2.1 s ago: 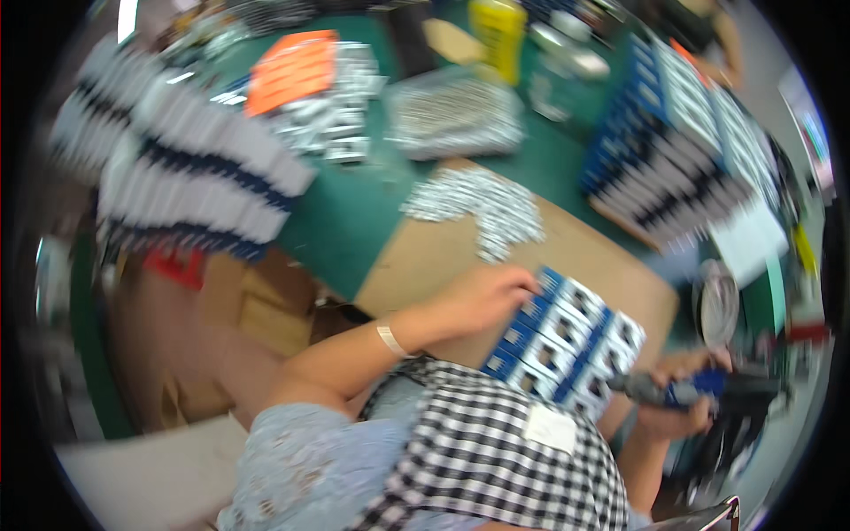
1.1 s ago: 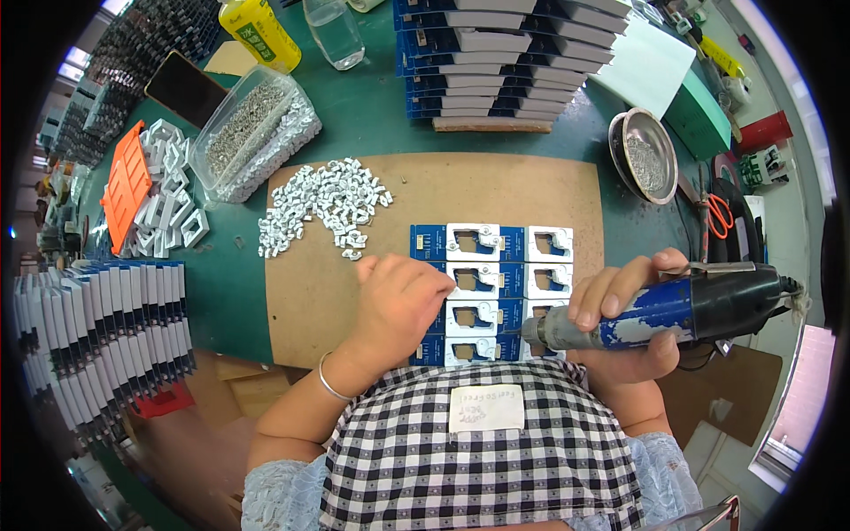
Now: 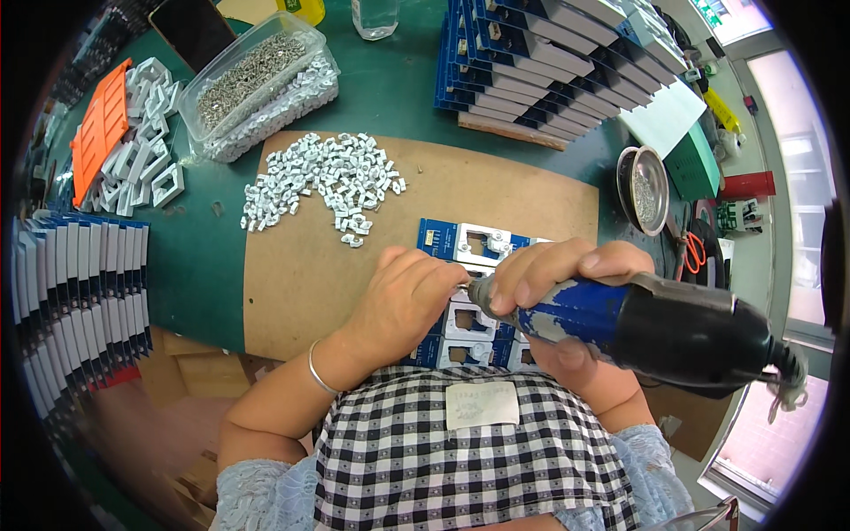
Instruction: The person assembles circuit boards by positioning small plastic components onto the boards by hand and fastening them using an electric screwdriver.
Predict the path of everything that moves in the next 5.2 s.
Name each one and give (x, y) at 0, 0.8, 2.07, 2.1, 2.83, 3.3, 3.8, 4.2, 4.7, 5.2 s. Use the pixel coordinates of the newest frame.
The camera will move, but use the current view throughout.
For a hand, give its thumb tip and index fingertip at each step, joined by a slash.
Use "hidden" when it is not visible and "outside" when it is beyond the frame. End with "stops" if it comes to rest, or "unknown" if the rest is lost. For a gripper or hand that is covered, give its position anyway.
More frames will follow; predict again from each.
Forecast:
blue and black electric screwdriver: (631, 327) (668, 340) (659, 367) (659, 367) (621, 394) (601, 401) (596, 377) (650, 387) (636, 416) (633, 422)
small white plastic clip: hidden (344, 233) (445, 318) (445, 318) (467, 319) (469, 319) (460, 321) (452, 323) stops
small white plastic clip: hidden hidden hidden hidden hidden hidden hidden (362, 234) (429, 347) (439, 346)
left hand: (447, 292)/(460, 277) (345, 238)/(340, 230) (430, 326)/(440, 318) (430, 325)/(440, 317) (441, 332)/(462, 313) (445, 338)/(463, 318) (446, 335)/(458, 319) (359, 244)/(352, 234) (418, 347)/(423, 340) (422, 355)/(437, 350)
right hand: (533, 365)/(588, 260) (677, 383)/(695, 270) (639, 411)/(653, 310) (638, 412)/(652, 311) (566, 454)/(619, 341) (543, 457)/(593, 342) (554, 425)/(588, 310) (647, 436)/(677, 317) (617, 455)/(644, 360) (603, 463)/(635, 361)

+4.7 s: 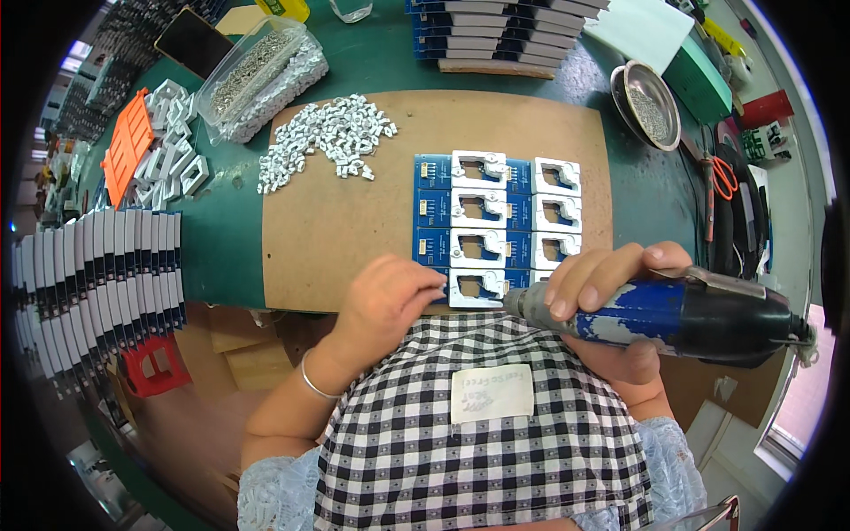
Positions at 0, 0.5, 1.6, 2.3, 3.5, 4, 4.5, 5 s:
blue and black electric screwdriver: (661, 316) (660, 324) (566, 347) (534, 440) (668, 305) (671, 303) (666, 278) (664, 267)
small white plastic clip: (442, 288) (456, 289) (466, 289) (461, 294) stops
small white plastic clip: hidden hidden hidden hidden (372, 183) (367, 205) (387, 198) (401, 234)
left hand: (430, 287)/(432, 277) (437, 298)/(449, 288) (452, 299)/(458, 291) (459, 297)/(460, 280) (368, 188)/(367, 181) (357, 211)/(354, 200) (372, 200)/(369, 192) (394, 239)/(397, 229)
right hand: (644, 373)/(657, 242) (628, 386)/(645, 244) (505, 407)/(530, 273) (474, 441)/(469, 398) (687, 359)/(694, 228) (684, 347)/(690, 222) (673, 318)/(670, 209) (674, 301)/(665, 205)

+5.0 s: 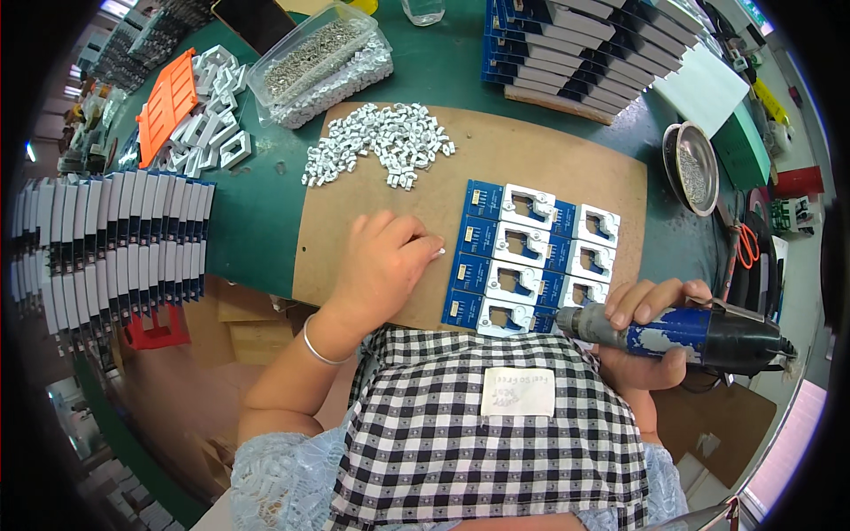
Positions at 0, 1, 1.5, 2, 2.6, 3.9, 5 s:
small white plastic clip: (440, 251) (436, 254) (439, 253) (441, 263) (439, 272) (444, 282) (438, 280)
left hand: (432, 255)/(437, 246) (421, 169)/(424, 165) (432, 252)/(429, 247) (427, 284)/(433, 280) (422, 287)/(435, 274) (438, 283)/(437, 279) (429, 287)/(427, 280)
right hand: (682, 368)/(693, 277) (680, 363)/(690, 279) (677, 356)/(683, 272) (675, 361)/(682, 277) (673, 359)/(679, 276) (669, 366)/(677, 281) (668, 367)/(677, 282)

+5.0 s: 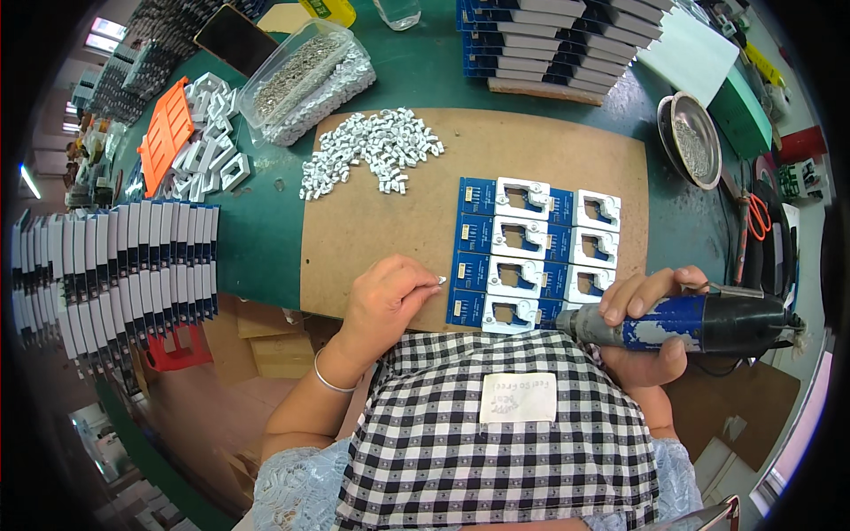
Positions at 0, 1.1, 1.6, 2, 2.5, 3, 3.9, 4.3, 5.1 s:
blue and black electric screwdriver: (683, 324) (702, 345) (712, 376) (714, 375) (692, 388) (672, 403) (689, 335) (693, 368) (693, 363)
small white plastic clip: (441, 280) (453, 282) (535, 315) (531, 315) (537, 316) (538, 314) (526, 317) stops
small white plastic clip: hidden hidden hidden hidden hidden hidden hidden (408, 179) (524, 314)
left hand: (433, 289)/(430, 282) (439, 293)/(446, 287) (511, 319)/(524, 318) (515, 314)/(519, 309) (520, 323)/(522, 321) (524, 324)/(518, 325) (488, 283)/(490, 272) (397, 194)/(407, 184) (506, 308)/(512, 302)
right hand: (677, 354)/(682, 262) (692, 374)/(703, 287) (700, 407)/(725, 313) (699, 418)/(721, 300) (643, 430)/(696, 314) (613, 439)/(680, 330) (684, 377)/(697, 263) (674, 414)/(706, 291) (640, 395)/(685, 300)

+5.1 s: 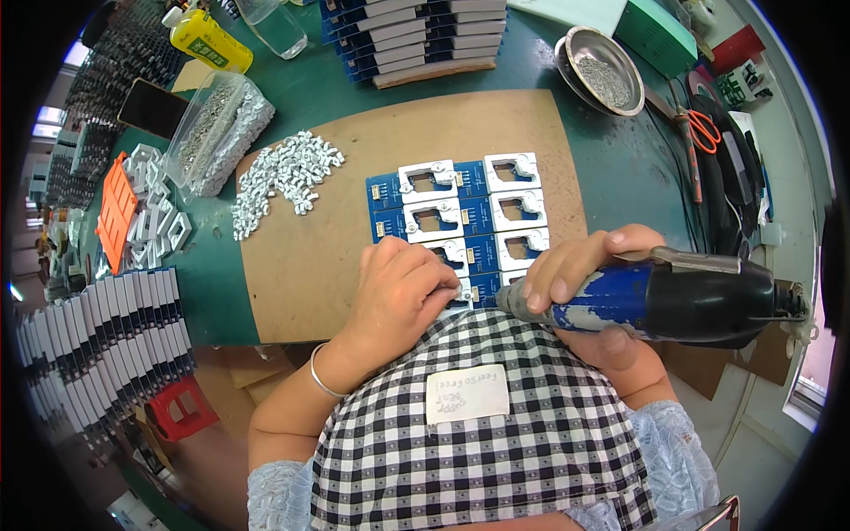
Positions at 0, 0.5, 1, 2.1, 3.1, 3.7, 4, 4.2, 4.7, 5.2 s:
blue and black electric screwdriver: (644, 301) (634, 309) (588, 309) (601, 257) (615, 283) (656, 266) (661, 263) (661, 262) (639, 276) (618, 278)
small white plastic clip: hidden hidden hidden hidden (328, 243) (455, 261) (460, 253) stops
left hand: (446, 293)/(448, 285) (447, 296)/(446, 287) (453, 295)/(448, 288) (397, 251)/(393, 241) (328, 247)/(324, 238) (441, 274)/(446, 261) (445, 263)/(452, 253) (450, 262)/(457, 252) (454, 265)/(452, 256) (456, 270)/(452, 261)
right hand: (587, 352)/(611, 231) (580, 380)/(600, 228) (543, 377)/(553, 240) (610, 319)/(586, 169) (618, 341)/(603, 191) (604, 320)/(620, 195) (609, 310)/(623, 195) (610, 314)/(623, 195) (577, 354)/(600, 192) (526, 343)/(562, 182)

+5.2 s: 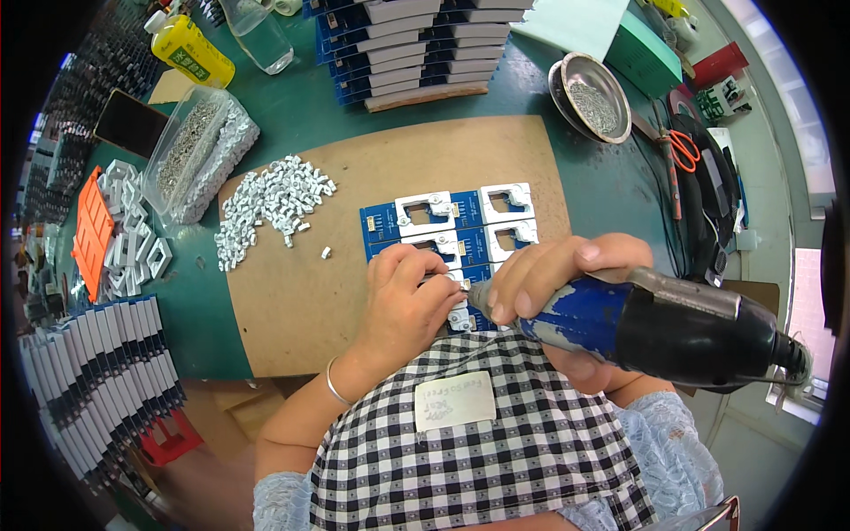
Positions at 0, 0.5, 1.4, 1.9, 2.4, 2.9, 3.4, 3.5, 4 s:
blue and black electric screwdriver: (624, 323) (603, 353) (623, 279) (647, 265) (647, 265) (618, 279) (576, 299) (567, 277) (583, 250)
small white plastic clip: (325, 252) (325, 252) (331, 252) (444, 281) (453, 282) stops
left hand: (450, 297)/(447, 290) (454, 295)/(447, 289) (334, 256)/(328, 246) (424, 287)/(430, 277) (434, 285)/(442, 276) (438, 286)/(438, 275) (447, 285)/(444, 274) (449, 286)/(447, 273) (378, 262)/(362, 250)
right hand: (540, 378)/(580, 239) (539, 414)/(557, 277) (637, 334)/(617, 198) (598, 310)/(608, 196) (589, 325)/(605, 202) unknown

